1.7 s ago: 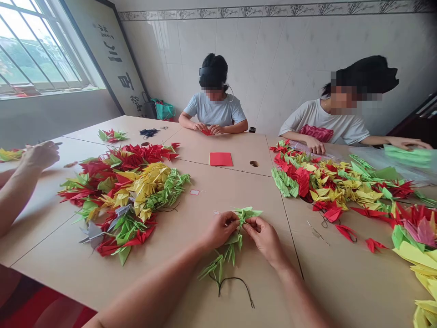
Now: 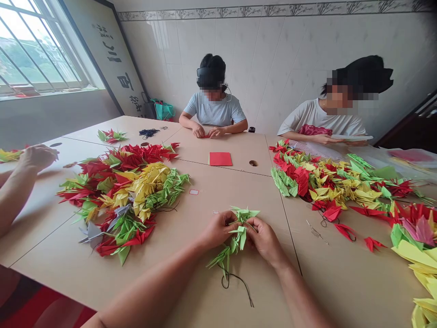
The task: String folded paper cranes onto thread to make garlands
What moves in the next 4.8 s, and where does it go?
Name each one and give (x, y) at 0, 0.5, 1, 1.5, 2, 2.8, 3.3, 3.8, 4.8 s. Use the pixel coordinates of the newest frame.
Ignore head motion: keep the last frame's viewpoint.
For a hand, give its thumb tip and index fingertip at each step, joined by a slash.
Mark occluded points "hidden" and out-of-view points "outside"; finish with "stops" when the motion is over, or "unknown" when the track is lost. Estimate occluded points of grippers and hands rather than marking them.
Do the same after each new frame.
left hand: (243, 224)/(236, 228) (245, 223)/(237, 229) (242, 218)/(236, 221) (238, 213)/(233, 213) (238, 213)/(234, 214) (235, 222)/(236, 220) (238, 219)/(236, 221) (238, 217)/(235, 219) (244, 225)/(236, 226)
right hand: (242, 224)/(243, 229) (242, 224)/(239, 227) (244, 220)/(242, 218) (244, 222)/(248, 222) (242, 224)/(247, 221) (241, 225)/(245, 216) (241, 225)/(243, 218) (239, 229)/(240, 219) (242, 224)/(241, 228)

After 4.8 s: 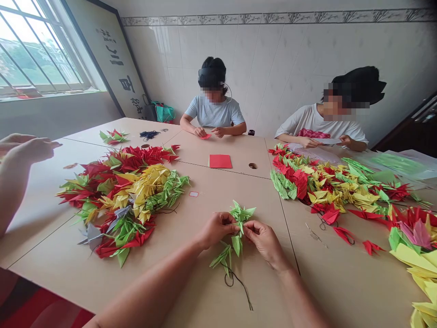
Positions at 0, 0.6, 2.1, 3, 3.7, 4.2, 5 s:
left hand: (243, 227)/(236, 229) (243, 228)/(237, 230) (242, 229)/(236, 233) (244, 242)/(245, 228) (239, 219)/(235, 219) (245, 233)/(240, 224) (242, 231)/(237, 230)

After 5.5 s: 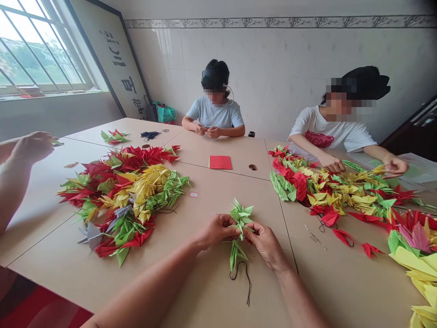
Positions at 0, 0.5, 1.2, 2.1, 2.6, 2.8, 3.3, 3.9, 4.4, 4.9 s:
string of green paper cranes: (240, 231) (239, 231) (243, 228) (239, 222) stops
left hand: (242, 230)/(234, 231) (244, 230)/(235, 234) (245, 243)/(245, 228) (235, 227)/(234, 224) (242, 229)/(237, 225) (243, 231)/(236, 228) (244, 229)/(236, 228) (243, 228)/(234, 225) (243, 229)/(238, 228) (240, 229)/(234, 226)
right hand: (241, 228)/(242, 235) (241, 229)/(243, 235) (247, 222)/(245, 227) (243, 227)/(242, 218) (241, 228)/(240, 230) (239, 229)/(240, 235) stops

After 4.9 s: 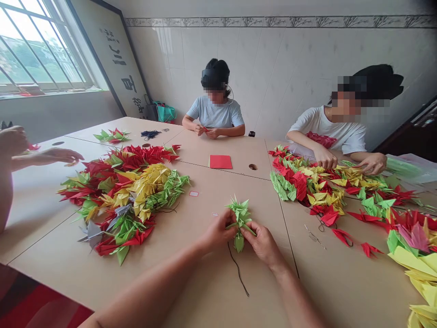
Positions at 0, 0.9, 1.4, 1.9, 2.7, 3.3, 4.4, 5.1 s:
string of green paper cranes: (240, 220) (238, 214) (236, 211) (237, 212) (238, 215) (239, 217) (234, 222) (225, 238)
left hand: (239, 228)/(234, 225) (239, 224)/(240, 216) (241, 222)/(237, 217) (241, 222)/(236, 217) (241, 228)/(238, 220) (243, 232)/(236, 223) (219, 196)/(223, 193) (228, 204)/(231, 200)
right hand: (240, 227)/(242, 234) (245, 224)/(247, 221) (237, 234)/(236, 220) (240, 229)/(235, 216) (243, 228)/(237, 226) (239, 230)/(238, 236) (250, 217)/(248, 210) (249, 216)/(253, 206)

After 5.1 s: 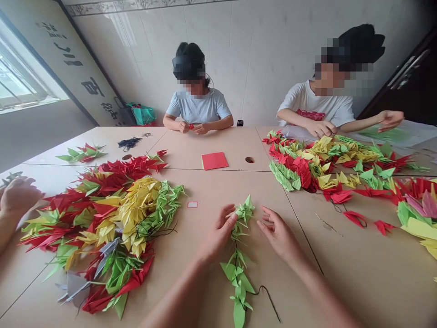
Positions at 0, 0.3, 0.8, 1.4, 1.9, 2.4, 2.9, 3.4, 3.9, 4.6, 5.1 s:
string of green paper cranes: (238, 253) (238, 257) (238, 260) (239, 258) (239, 260) (238, 262) (238, 262) (248, 253) (248, 250) (254, 242) (256, 245)
left hand: (235, 215)/(236, 207) (245, 226)/(238, 211) (240, 238)/(241, 210) (245, 235)/(252, 233) (248, 240)/(255, 236) (247, 240)/(251, 233) (246, 241)/(250, 229) (243, 243)/(249, 222) (243, 236)/(246, 219) (241, 229)/(245, 220) (239, 227)/(244, 220)
right hand: (259, 220)/(260, 207) (255, 209)/(252, 208) (266, 227)/(261, 230) (284, 222)/(279, 224) (267, 230)/(261, 220) (257, 235)/(253, 224) (261, 236)/(253, 226) (268, 230)/(260, 222) (269, 234)/(255, 227) (251, 257)/(247, 256) (248, 262)/(246, 266)

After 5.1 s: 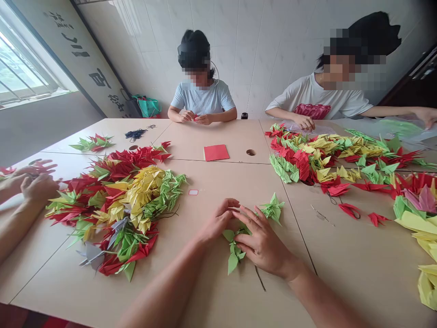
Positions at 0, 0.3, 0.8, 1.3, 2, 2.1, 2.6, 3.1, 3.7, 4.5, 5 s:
string of green paper cranes: (249, 229) (249, 228) (249, 220) (248, 219) (246, 212) (246, 212) (245, 212) (245, 214) (245, 220) (248, 220) (252, 216)
left hand: (234, 211)/(239, 206) (240, 214)/(243, 209) (232, 220)/(241, 214) (233, 218)/(239, 211) (232, 213)/(236, 209) (234, 214)/(237, 209) (237, 213)/(239, 209) (239, 218)/(240, 205) (237, 225)/(243, 206) (231, 206)/(236, 200) (232, 207)/(237, 201)
right hand: (240, 241)/(238, 245) (266, 214)/(262, 207) (276, 205)/(273, 205) (270, 206)/(270, 208) (277, 207)/(277, 207) (279, 206)/(277, 205) (269, 208)/(265, 205) (261, 212)/(255, 205) (259, 217)/(247, 210) (261, 219)/(246, 218) (246, 235)/(240, 239)

